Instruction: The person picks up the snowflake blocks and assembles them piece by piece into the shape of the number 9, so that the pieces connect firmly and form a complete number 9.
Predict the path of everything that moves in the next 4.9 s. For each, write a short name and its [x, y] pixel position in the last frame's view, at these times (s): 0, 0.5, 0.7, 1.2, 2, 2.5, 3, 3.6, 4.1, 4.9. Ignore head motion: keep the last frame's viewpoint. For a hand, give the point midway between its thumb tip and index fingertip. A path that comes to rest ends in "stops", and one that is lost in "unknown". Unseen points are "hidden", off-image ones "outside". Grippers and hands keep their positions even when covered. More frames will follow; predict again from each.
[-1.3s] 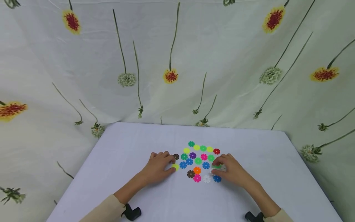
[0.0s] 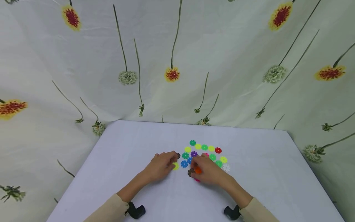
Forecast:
yellow snowflake block: [176, 166] [175, 166] [176, 165] [180, 166] [183, 168] [185, 169] [185, 169] [181, 170] stops
brown snowflake block: [191, 172] [190, 168] [191, 166] [190, 163] [188, 165] [189, 166] [189, 165] [185, 165] stops
left hand: [169, 164] [168, 163] [169, 162] [173, 164] [176, 166] [177, 167] [178, 166] [175, 166] stops
right hand: [185, 172] [185, 167] [185, 165] [184, 162] [183, 165] [183, 167] [183, 166] [190, 173] [191, 177] [193, 171]

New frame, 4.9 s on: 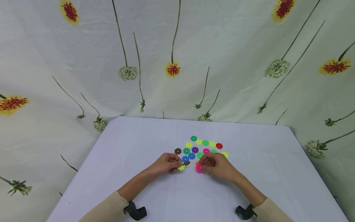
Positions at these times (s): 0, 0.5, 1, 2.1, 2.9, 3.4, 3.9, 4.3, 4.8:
yellow snowflake block: [181, 167] [184, 169] [184, 167] [185, 163] [186, 172] [185, 175] [182, 174] stops
brown snowflake block: [186, 163] [189, 165] [189, 163] [190, 160] [190, 167] [188, 171] [185, 170] stops
pink snowflake block: [199, 169] [198, 164] [197, 162] [195, 160] [193, 167] [193, 168] [190, 167] stops
left hand: [175, 163] [177, 165] [177, 163] [180, 157] [183, 165] [182, 168] [179, 167] stops

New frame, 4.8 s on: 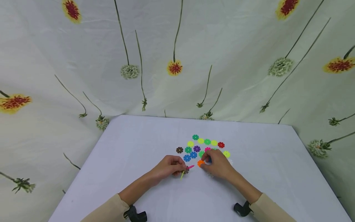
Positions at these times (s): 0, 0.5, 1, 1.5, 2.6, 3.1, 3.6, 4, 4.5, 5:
yellow snowflake block: [183, 175] [181, 172] [181, 172] [181, 173] [186, 171] [187, 176] [183, 181] stops
brown snowflake block: [186, 170] [185, 168] [185, 168] [185, 169] [189, 167] [188, 171] [183, 175] [181, 176] stops
pink snowflake block: [190, 167] [189, 163] [189, 163] [190, 165] [193, 163] [191, 166] [188, 169] [185, 171] stops
orange snowflake block: [201, 163] [201, 163] [199, 162] [198, 162] [197, 160] [195, 162] [192, 166] [190, 167] stops
left hand: [179, 167] [177, 164] [178, 164] [178, 165] [181, 163] [182, 162] [185, 163] [183, 164] stops
right hand: [195, 163] [196, 161] [193, 159] [191, 159] [190, 157] [188, 159] [187, 161] [192, 164] [202, 171] [204, 172]

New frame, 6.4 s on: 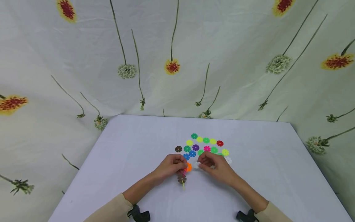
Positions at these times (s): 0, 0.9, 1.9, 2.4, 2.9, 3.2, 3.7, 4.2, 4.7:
yellow snowflake block: [183, 184] [183, 186] [182, 188] [176, 186] [171, 185] [171, 185] [171, 185] [172, 183] [174, 183]
brown snowflake block: [181, 178] [181, 180] [181, 182] [174, 180] [169, 179] [169, 179] [168, 179] [169, 177] [172, 177]
pink snowflake block: [184, 173] [184, 174] [183, 175] [176, 174] [171, 172] [172, 172] [171, 172] [171, 170] [173, 170]
orange snowflake block: [188, 168] [188, 169] [188, 171] [181, 169] [175, 168] [175, 168] [174, 167] [174, 165] [176, 165]
white snowflake block: [197, 165] [194, 165] [190, 167] [184, 164] [179, 163] [179, 163] [178, 163] [178, 161] [181, 161]
brown snowflake block: [179, 149] [179, 149] [179, 149] [179, 149] [179, 149] [178, 149] [177, 149] [182, 152] [187, 156]
left hand: [180, 165] [180, 167] [180, 168] [173, 166] [167, 166] [167, 165] [166, 165] [167, 163] [169, 163]
right hand: [191, 164] [188, 165] [186, 168] [179, 164] [175, 153] [172, 148] [171, 148] [175, 150] [182, 154]

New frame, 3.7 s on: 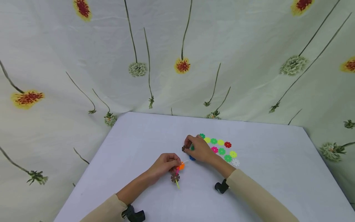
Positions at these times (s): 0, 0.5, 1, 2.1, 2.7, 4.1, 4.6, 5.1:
yellow snowflake block: [177, 184] [179, 182] [181, 182] [184, 185] [195, 185] [193, 193] stops
brown snowflake block: [175, 178] [176, 176] [178, 176] [182, 179] [191, 180] [187, 190] stops
pink snowflake block: [177, 171] [178, 169] [180, 170] [184, 172] [190, 174] [184, 183] stops
orange snowflake block: [181, 166] [181, 165] [184, 165] [187, 168] [189, 167] [181, 178] stops
white snowflake block: [186, 162] [186, 160] [188, 161] [191, 163] [193, 162] [183, 170] stops
brown snowflake block: [185, 149] [189, 152] [195, 156] [197, 162] [196, 157] [186, 164] stops
left hand: [173, 164] [174, 162] [176, 162] [181, 164] [181, 164] [177, 163] stops
right hand: [178, 148] [182, 150] [189, 154] [190, 158] [191, 154] [187, 156] stops

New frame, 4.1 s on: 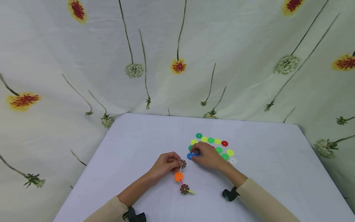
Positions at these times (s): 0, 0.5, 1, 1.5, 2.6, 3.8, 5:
yellow snowflake block: [191, 192] [191, 192] [191, 191] [194, 192] [192, 195] [199, 189] [206, 182]
brown snowflake block: [185, 189] [185, 189] [185, 188] [187, 189] [186, 190] [192, 187] [199, 182]
pink snowflake block: [181, 183] [182, 183] [182, 182] [184, 182] [183, 184] [188, 181] [193, 176]
orange snowflake block: [179, 177] [179, 177] [179, 176] [181, 177] [180, 178] [185, 175] [188, 171]
white snowflake block: [180, 170] [181, 170] [180, 169] [183, 169] [182, 171] [186, 167] [187, 163]
brown snowflake block: [183, 163] [184, 164] [183, 163] [185, 164] [186, 165] [188, 161] [190, 156]
left hand: [174, 163] [175, 163] [174, 162] [176, 162] [178, 164] [181, 160] [181, 155]

